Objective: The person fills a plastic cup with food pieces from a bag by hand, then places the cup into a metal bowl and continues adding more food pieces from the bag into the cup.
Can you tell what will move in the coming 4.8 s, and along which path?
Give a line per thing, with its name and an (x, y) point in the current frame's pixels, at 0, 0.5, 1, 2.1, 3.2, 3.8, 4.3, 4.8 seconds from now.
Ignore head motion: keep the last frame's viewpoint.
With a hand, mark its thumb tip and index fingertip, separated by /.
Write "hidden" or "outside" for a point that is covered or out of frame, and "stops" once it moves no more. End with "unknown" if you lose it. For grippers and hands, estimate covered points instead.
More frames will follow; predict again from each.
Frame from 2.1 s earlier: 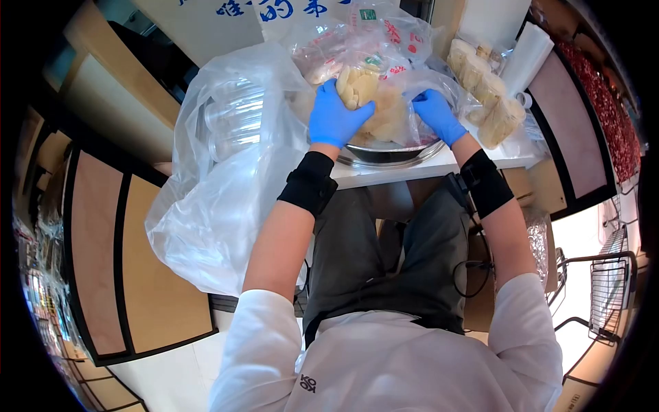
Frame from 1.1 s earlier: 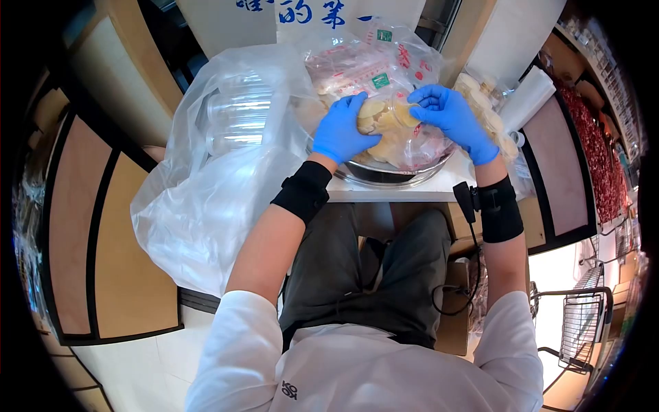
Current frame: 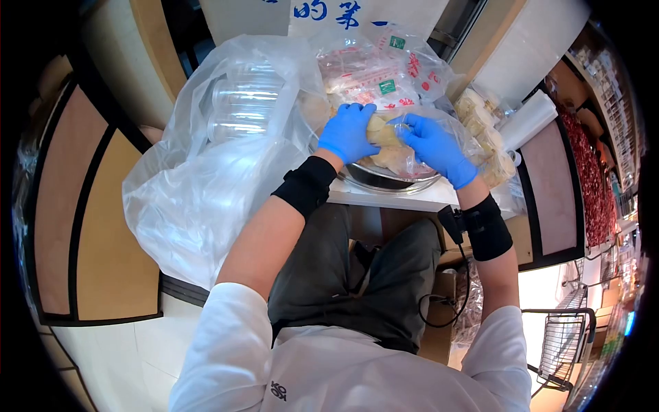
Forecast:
clear plastic cup of food slices: (379, 130) (381, 128) (382, 128) (381, 119) (377, 114) (380, 119) (384, 122) (375, 125)
pale yellow food slice: (390, 130) (393, 128) (396, 129) hidden (439, 122) (399, 126) hidden hidden
left hand: (376, 145)/(373, 106) (376, 143)/(369, 105) (374, 144)/(372, 107) (378, 139)/(366, 99) (377, 129)/(364, 91) (375, 126)/(373, 87) (376, 136)/(375, 92) (370, 137)/(369, 96)
right hand: (398, 130)/(393, 128) (407, 122)/(401, 120) (414, 126)/(405, 125) (430, 109)/(416, 99) (451, 129)/(452, 122) (415, 116)/(407, 112) (413, 127)/(406, 115) (409, 133)/(395, 126)

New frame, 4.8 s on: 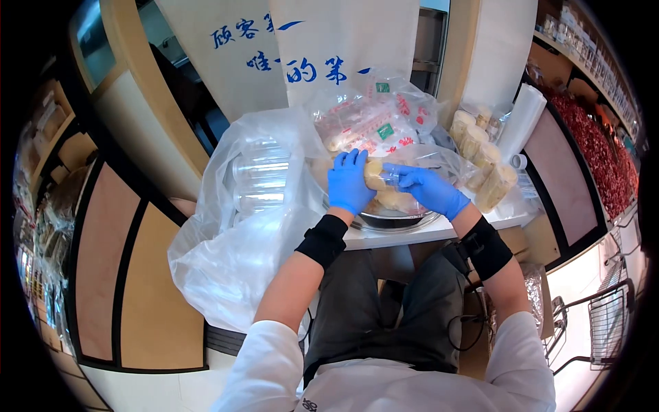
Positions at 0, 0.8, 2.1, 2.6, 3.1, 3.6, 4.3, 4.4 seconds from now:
clear plastic cup of food slices: (375, 174) (375, 167) (371, 171) (367, 156) (360, 154) (358, 155) (362, 161) (357, 159)
left hand: (373, 185)/(364, 150) (381, 184)/(358, 154) (380, 184)/(362, 152) (384, 174)/(358, 154) (383, 170)/(358, 157) (375, 167)/(346, 150) (380, 178)/(355, 154) (378, 177)/(353, 153)
right hand: (403, 175)/(390, 172) (401, 173)/(400, 169) (398, 168)/(393, 164) (429, 153)/(419, 155) (394, 193)/(397, 184) (400, 181)/(406, 173) (387, 176)/(385, 169) (386, 183)/(384, 171)

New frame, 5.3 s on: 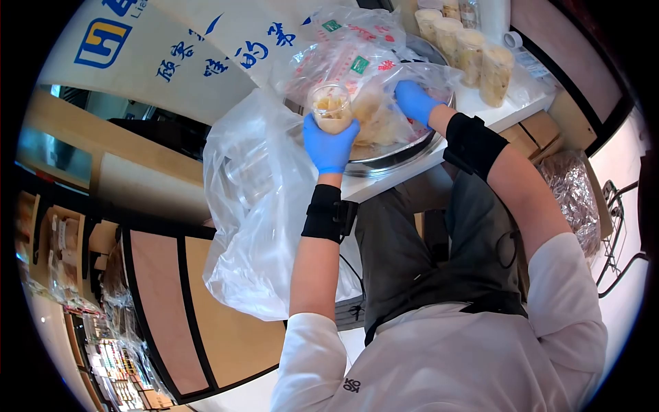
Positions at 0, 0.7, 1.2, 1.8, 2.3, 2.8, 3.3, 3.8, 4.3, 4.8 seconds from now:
clear plastic cup of food slices: (332, 109) (336, 109) (346, 114) (350, 120) (350, 120) (353, 121) stops
pale yellow food slice: hidden hidden (384, 68) (357, 123) (354, 125) (358, 119) (353, 122) hidden hidden hidden
left hand: (356, 118)/(322, 110) (356, 119)/(320, 108) (362, 123)/(324, 106) (366, 132)/(334, 100) (367, 131)/(337, 100) (369, 131)/(337, 101) (371, 132)/(338, 101) (370, 131)/(340, 101) (370, 132)/(341, 101) (373, 134)/(346, 104)
right hand: (390, 98)/(390, 93) (396, 95)/(398, 91) (394, 56)/(389, 55) (361, 114)/(356, 106) (359, 122)/(352, 112) (359, 116)/(358, 107) (363, 119)/(354, 114) (357, 121)/(352, 116) (354, 123)/(353, 118) (367, 139)/(366, 140)

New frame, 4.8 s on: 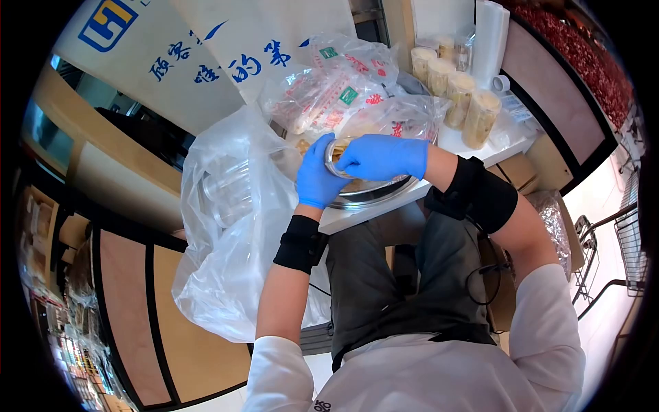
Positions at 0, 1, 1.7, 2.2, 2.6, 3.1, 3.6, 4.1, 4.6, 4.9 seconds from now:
pale yellow food slice: hidden hidden hidden hidden hidden (400, 120) (343, 104) (324, 130) (336, 130) (339, 135)
left hand: (356, 168)/(333, 135) (359, 171)/(332, 135) (353, 163)/(327, 132) (349, 163)/(322, 132) (349, 162)/(322, 132) (354, 161)/(321, 143) stops
right hand: (350, 173)/(349, 174) (352, 163)/(353, 163) (367, 131)/(361, 131) (373, 165)/(376, 153) (374, 159)/(371, 149) (393, 117)/(389, 106) (347, 107)/(340, 94) (327, 134)/(317, 122) (343, 127)/(339, 116) (340, 127)/(340, 119)

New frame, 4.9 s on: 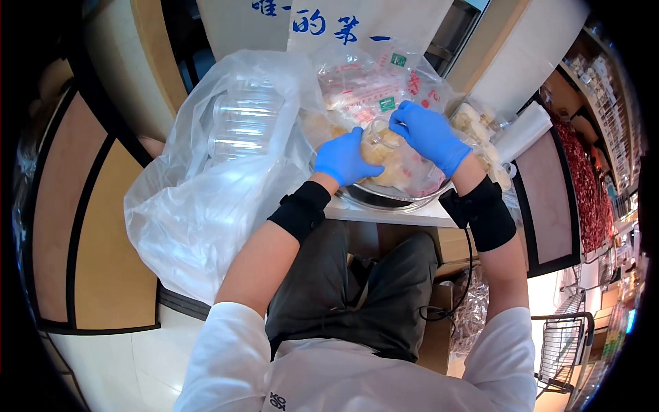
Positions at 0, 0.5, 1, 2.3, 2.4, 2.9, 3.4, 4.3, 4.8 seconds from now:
clear plastic cup of food slices: (377, 144) (377, 145) (377, 144) (377, 149) (377, 150) (377, 151) (377, 150) (372, 148) (364, 130)
left hand: (382, 167)/(358, 136) (380, 169)/(358, 136) (382, 169)/(360, 134) (382, 171)/(361, 135) (382, 172)/(361, 134) (381, 172)/(362, 135) (382, 172)/(361, 133) (379, 170)/(360, 133) (379, 150)/(349, 127)
right hand: (394, 129)/(397, 122) (387, 139)/(384, 131) (398, 135)/(393, 129) (388, 142)/(385, 135) (389, 146)/(386, 141) (383, 148)/(382, 143) (389, 143)/(387, 142) (396, 131)/(389, 134) (396, 165)/(394, 157)

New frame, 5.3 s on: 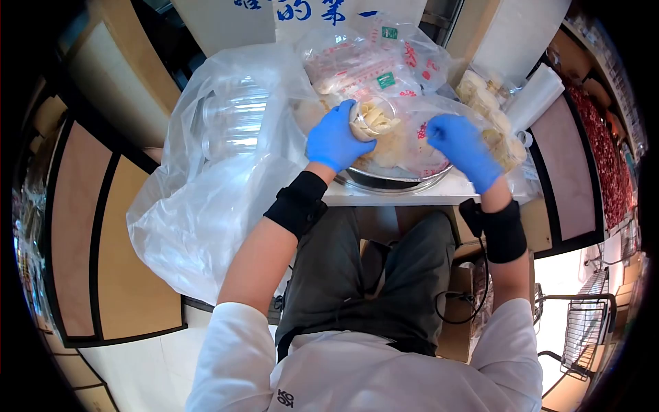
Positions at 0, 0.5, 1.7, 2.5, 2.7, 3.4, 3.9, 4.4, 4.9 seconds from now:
clear plastic cup of food slices: (371, 119) (372, 121) (374, 123) (375, 127) (373, 126) (366, 118) (359, 121) (380, 137) (363, 126)
left hand: (377, 137)/(351, 104) (379, 143)/(354, 106) (376, 147)/(353, 112) (378, 149)/(358, 114) (378, 150)/(360, 116) (387, 140)/(347, 101) (381, 138)/(353, 99) (389, 163)/(377, 106) (387, 140)/(377, 118)
right hand: (431, 135)/(432, 131) (390, 103)/(388, 96) (393, 106)/(395, 104) (391, 110)/(393, 109) (388, 109)/(388, 105) (419, 124)/(419, 125) (413, 138)/(408, 134) (397, 138)/(399, 135) (412, 113)/(412, 110)

